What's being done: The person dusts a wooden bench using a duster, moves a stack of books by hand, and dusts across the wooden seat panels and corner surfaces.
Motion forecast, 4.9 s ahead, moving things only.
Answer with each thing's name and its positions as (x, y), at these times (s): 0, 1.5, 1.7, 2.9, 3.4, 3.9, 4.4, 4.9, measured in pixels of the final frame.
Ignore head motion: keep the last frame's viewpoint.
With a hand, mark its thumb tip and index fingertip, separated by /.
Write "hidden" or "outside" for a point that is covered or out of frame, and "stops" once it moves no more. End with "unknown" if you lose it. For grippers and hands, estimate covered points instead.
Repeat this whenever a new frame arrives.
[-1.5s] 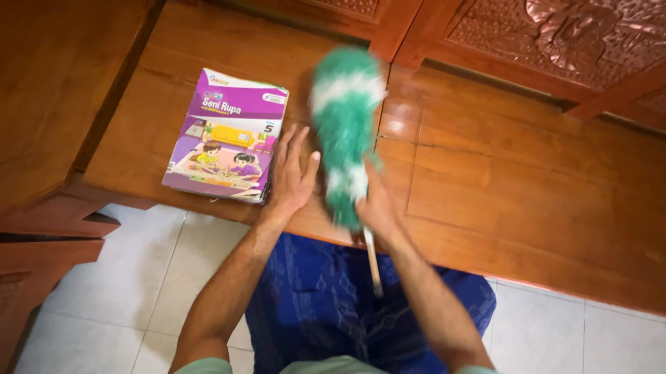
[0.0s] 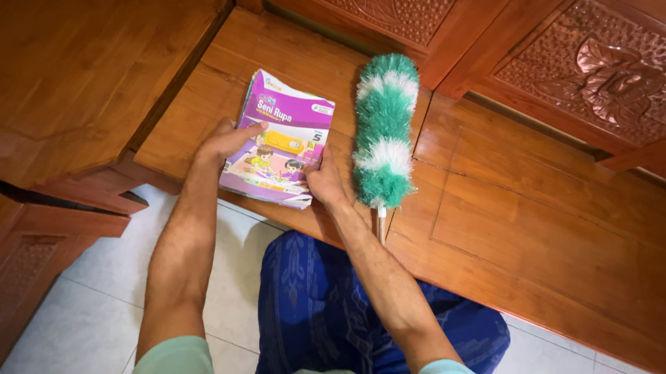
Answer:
stack of books with purple cover: (279, 139) (531, 326) (561, 357) outside (665, 341) (651, 335) (658, 335) outside
left hand: (263, 126)/(241, 129) (530, 333)/(507, 303) (564, 354)/(535, 329) outside/(651, 359) outside/(647, 335) outside/(649, 338) outside/(663, 334) outside
right hand: (309, 167)/(319, 142) outside/(571, 355) outside outside outside outside outside outside

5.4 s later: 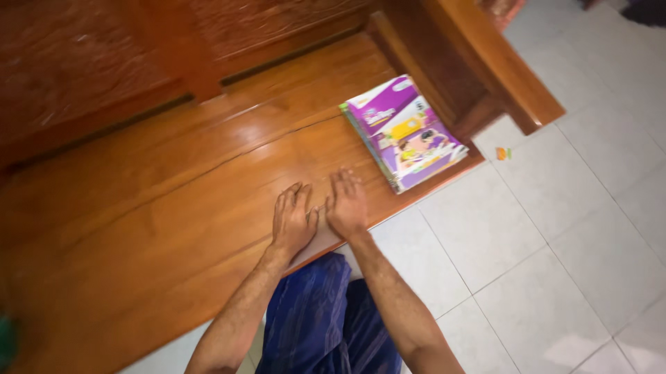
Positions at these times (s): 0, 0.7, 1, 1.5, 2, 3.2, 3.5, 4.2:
green and white duster: (5, 341) (5, 341) (5, 341) (5, 341) (5, 341) (38, 248) (18, 263) (113, 323)
left hand: (316, 208)/(308, 185) (140, 269)/(120, 249) (91, 284)/(68, 264) (76, 287)/(54, 265) outside outside outside outside
right hand: (327, 194)/(332, 173) (271, 188)/(278, 168) (239, 197)/(241, 176) (86, 272)/(76, 252) (29, 282)/(18, 259) (12, 350)/outside outside outside

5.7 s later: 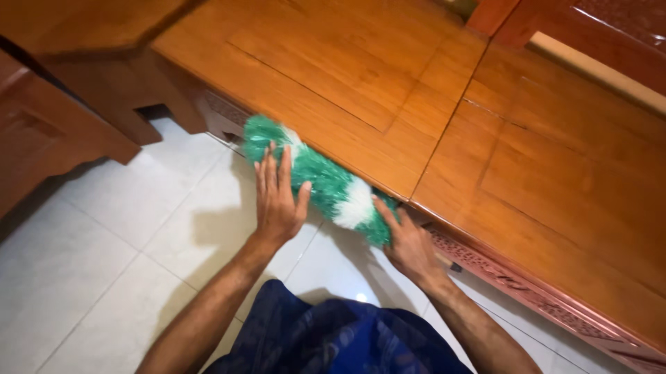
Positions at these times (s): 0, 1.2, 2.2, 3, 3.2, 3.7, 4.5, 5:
green and white duster: (326, 185) (320, 163) (269, 138) (275, 117) (267, 102) (252, 98) (255, 104) (275, 139)
left hand: (308, 184)/(285, 149) (310, 202)/(284, 166) (300, 191)/(271, 163) (285, 188)/(253, 158) (281, 185)/(250, 156) (278, 186)/(248, 157) (280, 184)/(251, 158) (283, 187)/(255, 159)
right hand: (386, 246)/(378, 202) (383, 224)/(370, 185) (335, 200)/(316, 157) (329, 174)/(317, 132) (324, 171)/(314, 128) (314, 165)/(300, 123) (313, 170)/(300, 128) (332, 181)/(321, 142)

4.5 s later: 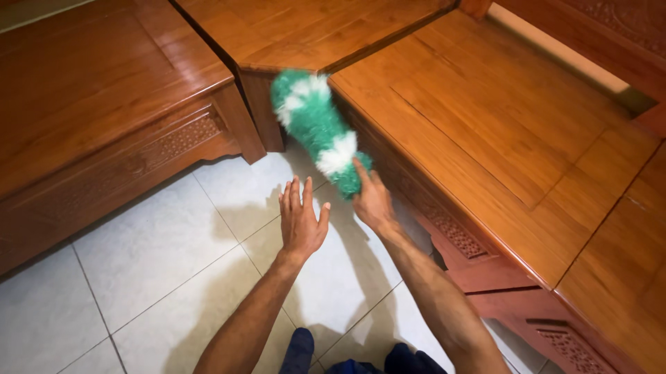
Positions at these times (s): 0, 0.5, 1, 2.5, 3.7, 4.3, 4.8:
green and white duster: (324, 135) (334, 165) (453, 132) (459, 213) (464, 180) (506, 170) (478, 164)
left hand: (327, 207)/(308, 179) (330, 209)/(311, 181) (372, 203)/(359, 171) (456, 230)/(451, 204) (459, 231)/(453, 203) (456, 230)/(449, 202) (444, 226)/(440, 203)
right hand: (358, 199)/(353, 161) (374, 212)/(369, 176) (468, 209)/(476, 166) (500, 296)/(514, 255) (513, 245)/(510, 218) (520, 237)/(533, 212) (498, 227)/(516, 204)

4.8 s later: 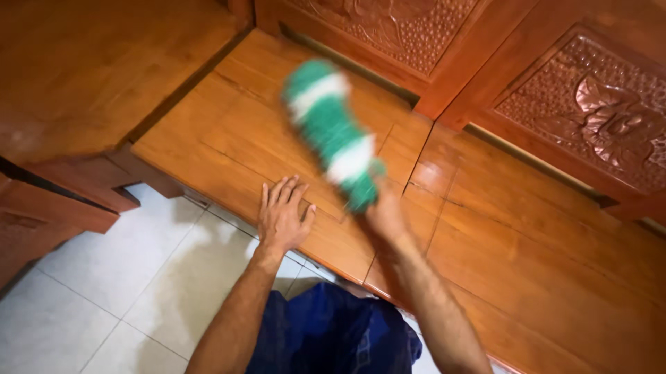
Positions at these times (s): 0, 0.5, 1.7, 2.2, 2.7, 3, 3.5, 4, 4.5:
green and white duster: (334, 137) (315, 147) (294, 120) (367, 114) (325, 123) (317, 119) (317, 119) (317, 119) (328, 122)
left hand: (312, 208)/(303, 186) (316, 211)/(311, 188) (244, 197)/(226, 176) (278, 176)/(268, 156) (283, 173)/(271, 153) (282, 172)/(269, 152) (295, 172)/(281, 146) (294, 169)/(280, 143) (298, 176)/(286, 152)
right hand: (360, 195)/(369, 169) (348, 198)/(351, 174) (310, 179)/(312, 145) (365, 169)/(377, 138) (331, 178)/(341, 149) (354, 182)/(372, 160) (352, 179)/(369, 159) (346, 168)/(366, 150) (338, 183)/(353, 154)

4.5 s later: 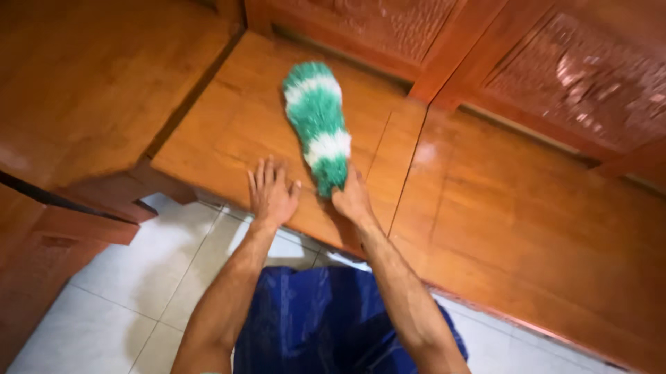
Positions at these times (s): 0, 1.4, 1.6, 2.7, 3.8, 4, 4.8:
green and white duster: (321, 130) (402, 51) (422, 57) (378, 52) (390, 30) (338, 8) (356, 2)
left hand: (299, 184)/(285, 163) (382, 56)/(380, 18) (378, 43)/(376, 4) (369, 28)/outside (357, 20)/outside (350, 9)/outside (343, 1)/outside
right hand: (336, 186)/(347, 158) (385, 78)/(387, 78) (391, 90)/(393, 83) (368, 92)/(370, 87) (362, 57)/(368, 50) (346, 51)/(351, 52) (362, 49)/(372, 25)

